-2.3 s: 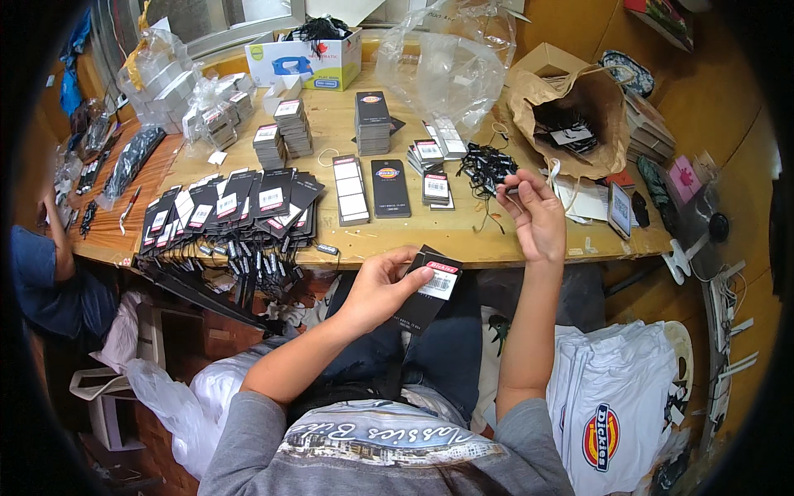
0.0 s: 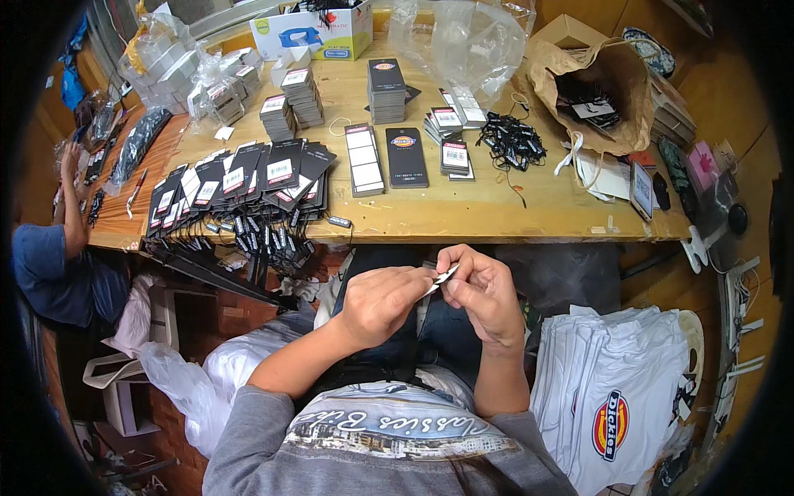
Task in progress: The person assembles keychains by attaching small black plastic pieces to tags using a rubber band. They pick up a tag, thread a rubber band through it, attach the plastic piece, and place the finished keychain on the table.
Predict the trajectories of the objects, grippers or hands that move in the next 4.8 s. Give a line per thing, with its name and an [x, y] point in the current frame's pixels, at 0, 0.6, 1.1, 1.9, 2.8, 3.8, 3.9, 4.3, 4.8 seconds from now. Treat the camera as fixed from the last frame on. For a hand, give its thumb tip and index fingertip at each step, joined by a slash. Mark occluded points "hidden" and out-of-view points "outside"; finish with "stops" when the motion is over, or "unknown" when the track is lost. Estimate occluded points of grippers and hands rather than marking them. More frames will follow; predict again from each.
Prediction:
bunch of black hang tags with barcode label: [439, 279] [435, 271] [435, 272] [424, 271] [427, 279] [415, 285] [418, 287] [407, 308] [406, 324]
left hand: [419, 293]/[426, 280] [420, 291]/[434, 255] [413, 287]/[421, 259] [395, 267]/[409, 250] [403, 288]/[420, 275] [361, 260]/[361, 257] [387, 281]/[389, 275] [415, 289]/[423, 280] [416, 291]/[418, 275]
right hand: [450, 282]/[455, 285] [460, 261]/[464, 262] [452, 282]/[457, 280] [438, 285]/[447, 280] [432, 286]/[443, 279] [449, 283]/[446, 268] [452, 285]/[450, 270] [444, 287]/[440, 275] [442, 285]/[438, 276]

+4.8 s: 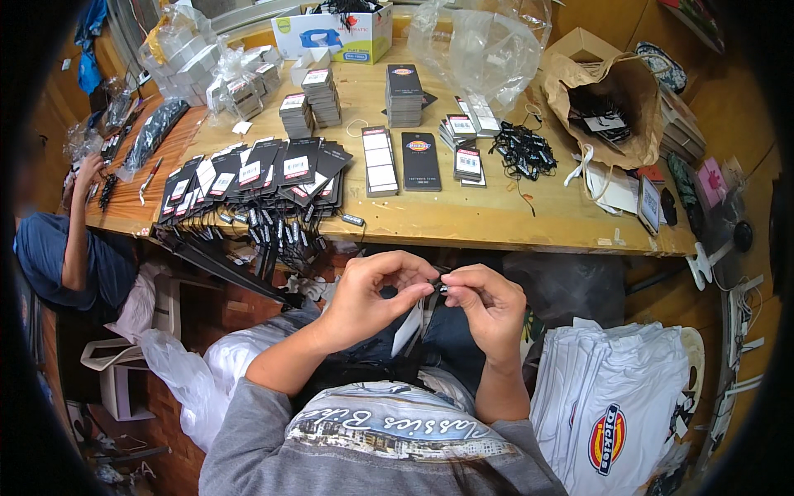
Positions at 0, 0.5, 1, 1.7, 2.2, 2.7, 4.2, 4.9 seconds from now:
bunch of black hang tags with barcode label: [413, 322] [416, 327] [426, 320] [412, 339] [400, 355] [209, 206] hidden hidden
black string with plastic seal: [440, 288] [441, 289] [439, 297] [396, 313] [378, 302] [247, 256] hidden hidden
long tag with white panels: [380, 159] [380, 159] [380, 159] [380, 159] [380, 159] [380, 159] [381, 135] [377, 169]
black Dickies logo tag: [421, 161] [421, 161] [421, 161] [421, 161] [421, 161] [421, 161] [423, 140] [406, 177]
left hand: [425, 290]/[428, 275] [430, 293]/[433, 273] [433, 294]/[432, 280] [398, 218]/[433, 230] [382, 357]/[428, 314] [195, 231]/[198, 213] [383, 121]/[372, 96] [394, 149]/[394, 144]
right hand: [451, 286]/[447, 276] [450, 286]/[447, 279] [444, 292]/[440, 287] [403, 312]/[406, 304] [395, 301]/[395, 289] [359, 355]/[325, 333] [419, 129]/[422, 101] [459, 162]/[481, 157]

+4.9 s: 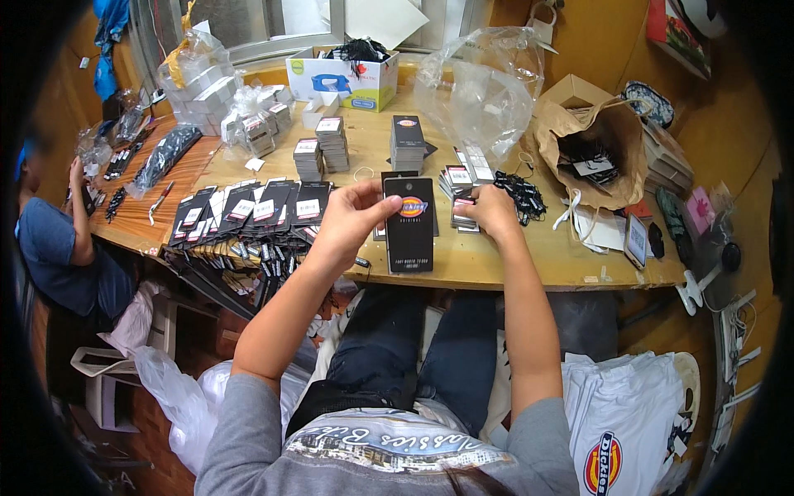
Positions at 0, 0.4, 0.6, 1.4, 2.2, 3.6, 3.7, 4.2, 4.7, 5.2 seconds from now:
long tag with white panels: [386, 217] [392, 253] [422, 247] [438, 274] [462, 278] [412, 307] [412, 308] [401, 291] [423, 304] [427, 300]
black Dickies logo tag: [409, 224] [409, 258] [427, 283] [433, 314] [465, 300] [415, 312] [414, 313] [417, 306] [429, 306] [434, 312]
small barcode tag with red stripe: [464, 208] [471, 212] [446, 268] [451, 302] [485, 296] [432, 307] [432, 308] [438, 309] stops
black string with plastic seal: hidden hidden hidden [533, 186] [485, 255] hidden hidden hidden hidden hidden
left hand: [400, 199]/[399, 194] [403, 231]/[402, 235] [429, 262]/[425, 259] [443, 294]/[444, 283] [475, 286]/[476, 278] [420, 315]/[396, 303] [420, 316]/[398, 303] [409, 313]/[410, 283] [414, 319]/[419, 294] [408, 313]/[423, 294]
right hand: [456, 210]/[476, 205] [473, 206]/[481, 203] [454, 254]/[462, 251] [536, 184]/[533, 173] [498, 237]/[501, 229] [440, 313]/[449, 314] [440, 312]/[448, 314] [444, 310]/[455, 308] [439, 314]/[451, 309] [437, 321]/[449, 318]

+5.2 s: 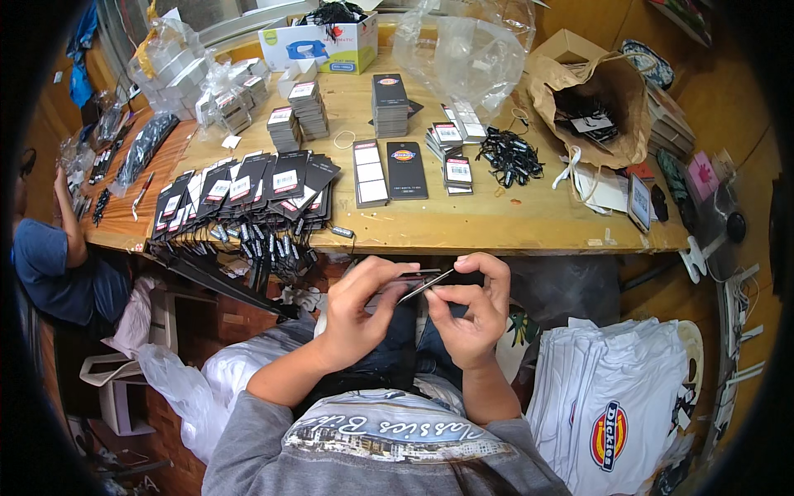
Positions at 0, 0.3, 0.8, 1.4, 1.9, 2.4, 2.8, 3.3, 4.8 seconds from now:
long tag with white panels: [414, 273] [421, 293] [388, 309] [407, 286] [400, 312] [406, 334] [400, 336] [392, 338] hidden
black Dickies logo tag: [424, 285] [426, 290] [405, 300] [397, 299] [406, 326] hidden hidden hidden hidden
small barcode tag with red stripe: [428, 285] [429, 287] [410, 297] [426, 310] [417, 301] hidden hidden hidden hidden
black string with plastic seal: hidden hidden hidden [429, 287] [431, 283] [431, 301] [431, 306] [423, 318] hidden
left hand: [397, 286]/[411, 265] [396, 299]/[422, 271] [401, 296]/[408, 284] [339, 245]/[349, 252] [401, 282]/[413, 277] [419, 302]/[414, 284] [424, 308]/[417, 282] [425, 321]/[421, 284] [173, 217]/[179, 204]
right hand: [429, 294]/[442, 292] [430, 294]/[445, 289] [412, 298]/[424, 293] [433, 308]/[441, 301] [449, 292]/[442, 289] [443, 295]/[437, 291] [436, 298]/[432, 300] [430, 308]/[424, 312] [444, 181]/[441, 169]

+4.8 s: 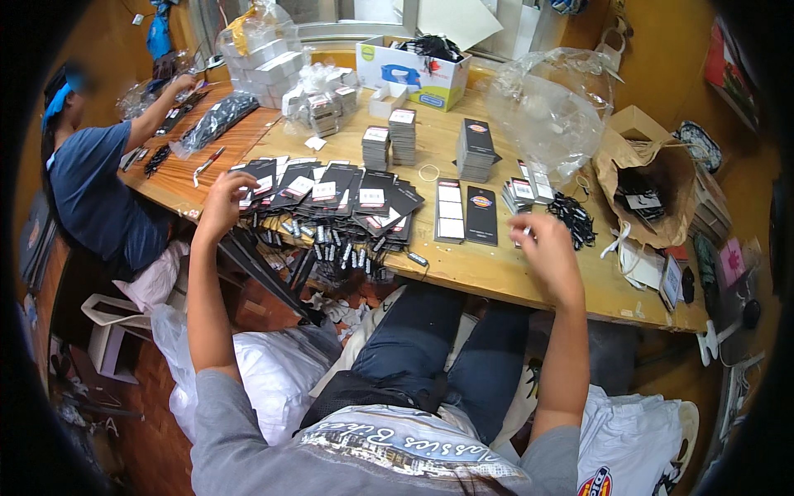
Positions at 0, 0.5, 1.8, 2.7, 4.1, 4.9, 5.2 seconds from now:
long tag with white panels: [450, 210] [449, 212] [462, 244] [475, 288] [487, 290] [481, 312] [497, 321]
black Dickies logo tag: [481, 216] [480, 217] [479, 245] [483, 291] [491, 307] [480, 323] [496, 325]
small barcode tag with red stripe: hidden hidden [527, 220] [488, 269] [501, 290] [490, 317] [502, 330]
black string with plastic seal: hidden hidden hidden hidden [607, 184] [499, 301] [515, 318]
left hand: [242, 196]/[253, 186] [443, 217]/[440, 175] [475, 208]/[467, 206] [488, 259]/[482, 250] [500, 283]/[503, 277] [486, 312]/[491, 308] [498, 327]/[501, 324]
right hand: [516, 233]/[515, 222] [476, 225]/[477, 188] [529, 225]/[539, 211] [507, 248]/[510, 245] [611, 186]/[608, 181] [555, 307]/[554, 303] [597, 311]/[602, 308]

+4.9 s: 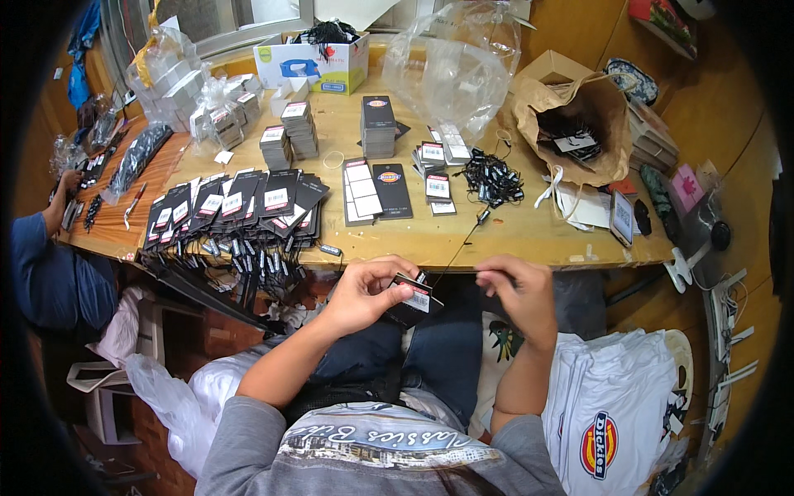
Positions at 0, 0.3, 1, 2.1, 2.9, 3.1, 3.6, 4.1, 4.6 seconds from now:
long tag with white panels: [403, 293] [424, 298] [435, 307] [403, 300] [405, 297] [396, 286] [409, 302] [410, 302] [394, 290]
black Dickies logo tag: [409, 303] [428, 301] [440, 313] [406, 302] [410, 299] [405, 295] [417, 303] [426, 304] [408, 307]
small barcode tag with red stripe: [416, 295] [433, 306] [442, 318] [416, 302] [419, 297] [420, 301] [423, 303] [432, 308] [416, 310]
black string with plastic seal: [423, 277] [445, 290] [551, 334] hidden hidden hidden hidden hidden hidden
left hand: [411, 291]/[416, 285] [429, 303]/[432, 300] [439, 307]/[442, 303] [416, 306]/[400, 294] [409, 312]/[404, 294] [399, 304]/[403, 282] [400, 315]/[412, 290] [408, 325]/[418, 305] [393, 299]/[404, 285]
right hand: [486, 270]/[484, 267] [537, 266]/[543, 261] [663, 355]/[657, 351] [433, 309]/[437, 311] [427, 298]/[435, 301] [431, 300]/[440, 300] [426, 311]/[435, 307] [429, 317]/[436, 317] [424, 312]/[433, 309]

